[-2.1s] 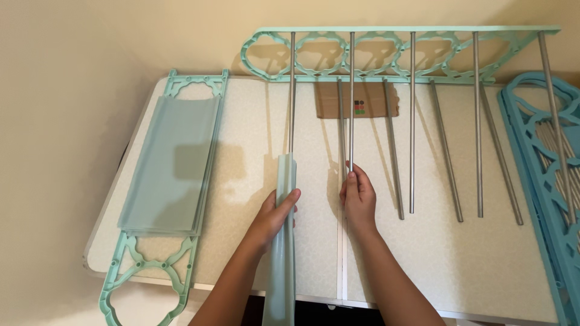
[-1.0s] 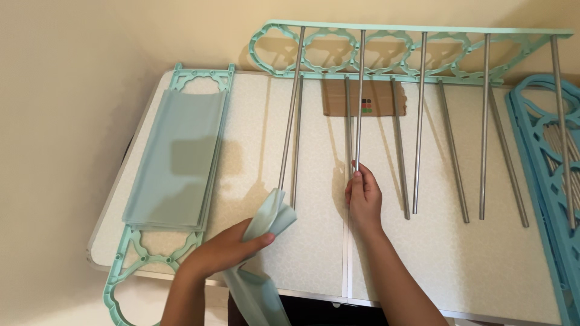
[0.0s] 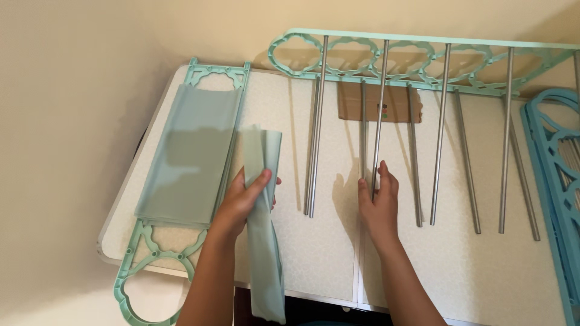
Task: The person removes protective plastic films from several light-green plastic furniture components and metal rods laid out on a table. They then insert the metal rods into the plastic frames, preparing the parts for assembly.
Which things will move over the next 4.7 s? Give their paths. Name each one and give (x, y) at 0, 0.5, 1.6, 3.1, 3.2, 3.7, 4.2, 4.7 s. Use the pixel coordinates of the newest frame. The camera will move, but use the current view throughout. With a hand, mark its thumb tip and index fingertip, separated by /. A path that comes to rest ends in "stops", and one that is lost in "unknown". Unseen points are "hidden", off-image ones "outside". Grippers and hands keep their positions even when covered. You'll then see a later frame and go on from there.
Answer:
pale green fabric shelf sheet: (262, 222) (283, 198) (256, 165) (210, 150) (210, 150) (204, 149) (198, 148) (197, 148)
mint green side frame with metal rods: (426, 64) (412, 59) stops
left hand: (269, 170)/(272, 171) (290, 154)/(261, 134) (215, 170)/(211, 150) (181, 144)/(165, 130) (181, 143)/(166, 128) (195, 133)/(172, 119) (238, 155)/(223, 137) (238, 154)/(224, 135)
right hand: (363, 180)/(384, 161) (300, 211)/(301, 185) (293, 180)/(294, 168) (257, 176)/(255, 162) (257, 176)/(255, 162) stops

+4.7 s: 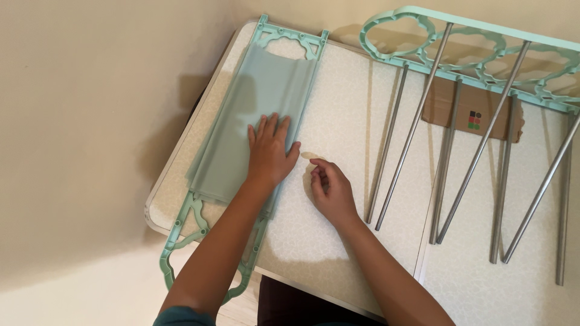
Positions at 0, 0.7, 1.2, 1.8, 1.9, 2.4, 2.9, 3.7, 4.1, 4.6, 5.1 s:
left hand: (296, 144)/(285, 118) (297, 143)/(286, 118) (297, 147)/(292, 118) (302, 142)/(291, 115) (303, 140)/(288, 114) (200, 197)/(198, 145) (208, 196)/(199, 151) (205, 188)/(194, 153) (206, 188)/(192, 154) (208, 186)/(192, 153) (204, 184)/(195, 157)
right hand: (313, 175)/(311, 161) (313, 176)/(310, 162) (312, 176)/(309, 162) (312, 175)/(310, 163) (313, 174)/(310, 162) (264, 221)/(269, 180) (260, 212)/(264, 186) (262, 208)/(279, 164) (262, 205)/(283, 160) (262, 206)/(278, 163) (262, 208)/(277, 164)

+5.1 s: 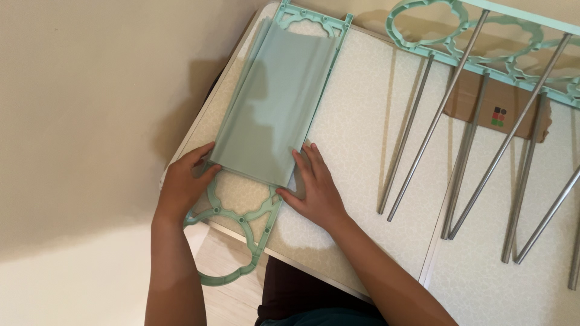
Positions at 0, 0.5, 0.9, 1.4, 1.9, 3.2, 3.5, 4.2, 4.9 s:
mint green side frame with metal rods: (549, 61) (549, 61) (549, 61) (549, 61) (549, 61) (549, 61) (549, 77) (548, 74) outside
left hand: (221, 167)/(213, 140) (217, 163)/(214, 138) (220, 157)/(216, 136) (220, 156)/(216, 136) (255, 164)/(241, 139) (378, 228)/(378, 202) (372, 223)/(373, 199) (351, 211)/(349, 188) (403, 227)/(402, 202)
right hand: (277, 194)/(294, 151) (279, 192)/(299, 148) (280, 190)/(301, 147) (282, 189)/(302, 148) (297, 180)/(311, 148) (568, 292)/outside outside (556, 264)/(573, 248) outside

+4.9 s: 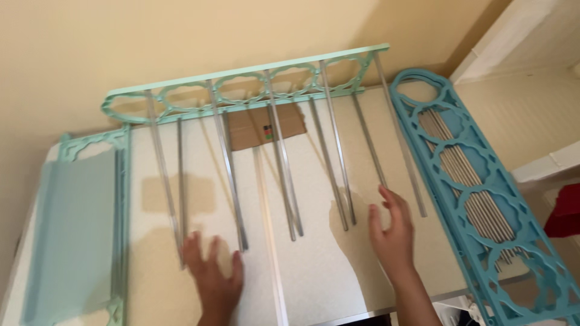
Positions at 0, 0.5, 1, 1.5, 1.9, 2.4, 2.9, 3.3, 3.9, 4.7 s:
silver metal rod: (401, 134) (401, 134) (388, 130) (388, 127) (387, 133) (388, 132) (388, 133) (389, 133) (389, 129) (393, 128)
left hand: (235, 254)/(213, 239) (269, 230)/(254, 210) (266, 223)/(244, 205) (268, 223)/(247, 204) (268, 223)/(247, 203) (268, 222)/(247, 203) (268, 222)/(247, 204) stops
right hand: (373, 208)/(381, 189) (410, 155)/(392, 155) (398, 159)/(383, 156) (392, 164)/(393, 154) (395, 161)/(377, 164) (402, 176)/(384, 173) (396, 179)/(397, 171) (401, 175)/(384, 178) (397, 175)/(390, 172) (410, 170)/(389, 170)

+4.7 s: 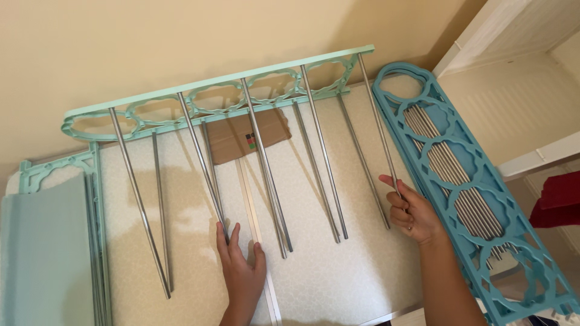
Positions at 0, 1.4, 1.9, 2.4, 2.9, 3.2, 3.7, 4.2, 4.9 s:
right hand: (401, 180)/(379, 179) (396, 177)/(378, 176) (386, 181)/(390, 172) (392, 180)/(376, 176) (386, 188)/(384, 179) (398, 178)/(383, 177) (383, 190)/(386, 168) (385, 182)/(372, 182) (384, 185)/(387, 174)

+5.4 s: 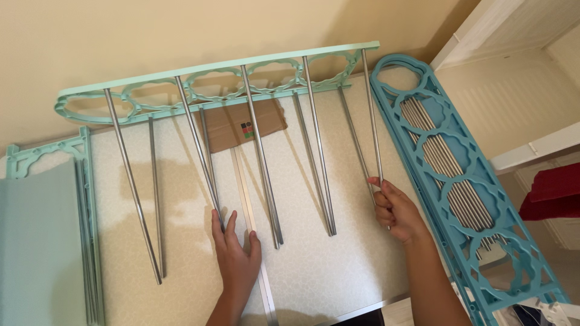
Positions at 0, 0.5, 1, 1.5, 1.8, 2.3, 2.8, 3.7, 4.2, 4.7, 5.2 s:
right hand: (384, 182)/(368, 183) (383, 183)/(378, 180) (389, 180)/(372, 180) (379, 180)/(369, 179) (384, 180)/(369, 178) (377, 186)/(377, 178) (378, 185)/(366, 183) (378, 185)/(368, 177) (379, 181)/(367, 177) (391, 185)/(395, 167) (372, 191)/(362, 189)

